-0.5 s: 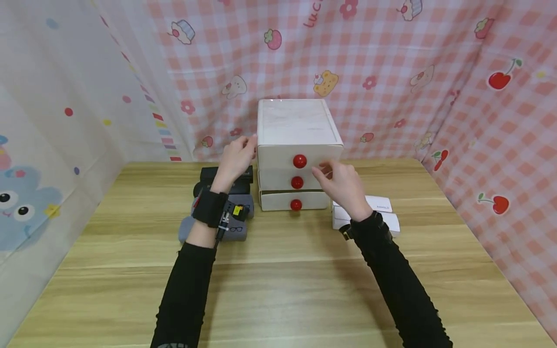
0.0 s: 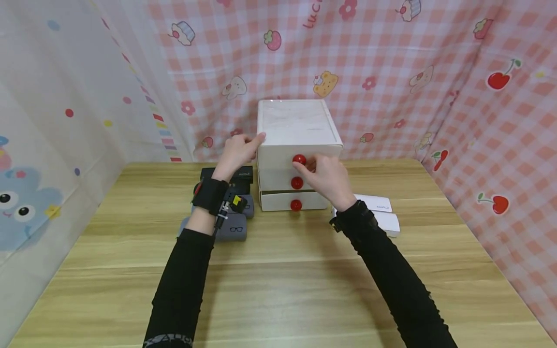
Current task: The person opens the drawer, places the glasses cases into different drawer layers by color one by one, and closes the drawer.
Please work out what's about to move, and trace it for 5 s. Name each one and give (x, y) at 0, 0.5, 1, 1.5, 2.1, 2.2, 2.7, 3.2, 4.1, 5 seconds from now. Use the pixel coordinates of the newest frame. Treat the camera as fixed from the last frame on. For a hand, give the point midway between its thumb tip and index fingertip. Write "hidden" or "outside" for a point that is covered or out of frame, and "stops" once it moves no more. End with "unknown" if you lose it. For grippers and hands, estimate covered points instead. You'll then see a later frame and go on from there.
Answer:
white drawer with red knob: (299, 159) (300, 159) (301, 165) (303, 177) (304, 188) (304, 190) (305, 202) stops
white glasses case with flap: (378, 223) (378, 223) (378, 223) (378, 223) (378, 223) (378, 223) (378, 223) (378, 223) (366, 222) (379, 193)
right hand: (298, 169) (298, 169) (300, 176) (303, 190) (304, 201) (304, 204) (307, 219) (320, 237) (359, 219) (376, 195)

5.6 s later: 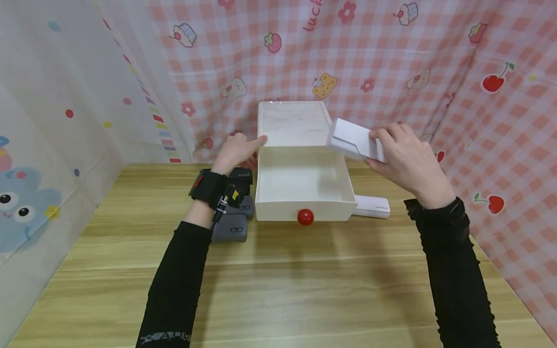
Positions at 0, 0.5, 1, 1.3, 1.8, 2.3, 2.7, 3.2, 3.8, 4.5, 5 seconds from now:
white glasses case with flap: (367, 144) (299, 170) (302, 175) (302, 173) (300, 164) stops
white glasses case with logo: (363, 206) (363, 206) (363, 206) (363, 206) (363, 206) (363, 206) (363, 206) (363, 206) (362, 204) (369, 188) (383, 163)
right hand: (364, 152) (299, 173) (299, 177) (300, 178) (298, 180) (312, 170) (335, 157) (349, 179) (352, 201) (363, 187) (379, 165)

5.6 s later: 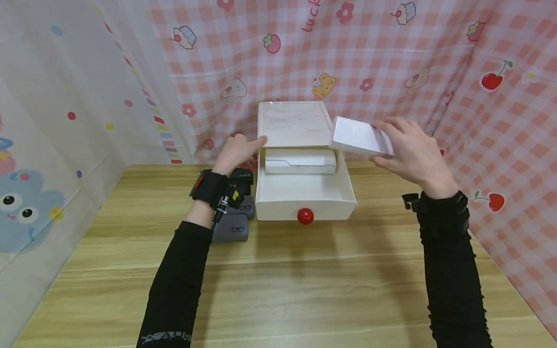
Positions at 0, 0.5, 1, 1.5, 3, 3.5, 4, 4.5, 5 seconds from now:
white drawer with red knob: (305, 205) (305, 205) (305, 205) (305, 205) (304, 205) (304, 193) (301, 174) (299, 162) (299, 159)
white glasses case with logo: (370, 139) (324, 153) (305, 166) (300, 182) (301, 178) (301, 178) (301, 178) hidden hidden
right hand: (368, 144) (321, 157) (304, 170) (298, 184) (295, 216) (295, 200) (294, 179) (292, 167) (292, 164)

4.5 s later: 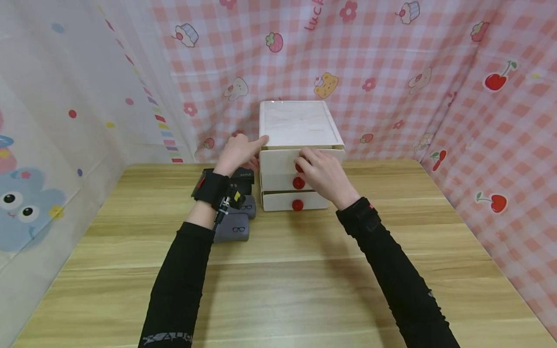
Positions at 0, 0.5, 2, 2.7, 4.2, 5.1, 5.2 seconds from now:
left hand: (262, 150) (262, 149) (258, 161) (289, 193) (300, 183) (301, 188) (302, 189)
right hand: (294, 167) (294, 164) (329, 138) stops

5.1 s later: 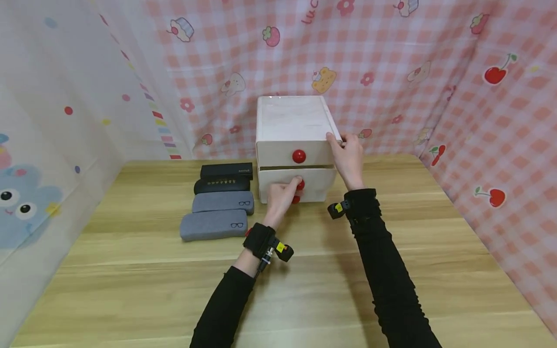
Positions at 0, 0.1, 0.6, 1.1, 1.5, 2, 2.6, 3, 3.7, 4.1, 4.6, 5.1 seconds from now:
white drawer with red knob: (298, 181) (298, 182) (299, 187) (300, 194) (300, 199) (300, 204) (299, 208) stops
left hand: (299, 184) (300, 185) (302, 191) (304, 204) (305, 210) (304, 215) (302, 221) (288, 233) (241, 227) (233, 225) stops

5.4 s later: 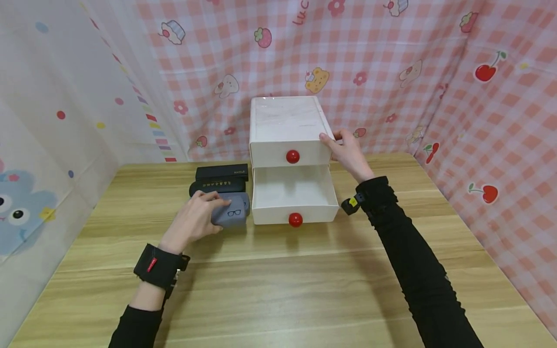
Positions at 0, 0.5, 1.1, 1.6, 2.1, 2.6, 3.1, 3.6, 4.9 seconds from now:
gray fabric glasses case: (211, 214) (210, 189) (272, 179) (292, 187) (290, 193) (289, 189) (288, 179) stops
left hand: (228, 214) (229, 190) (289, 185) (306, 192) (300, 195) (301, 199) (302, 191) (298, 188) (230, 209)

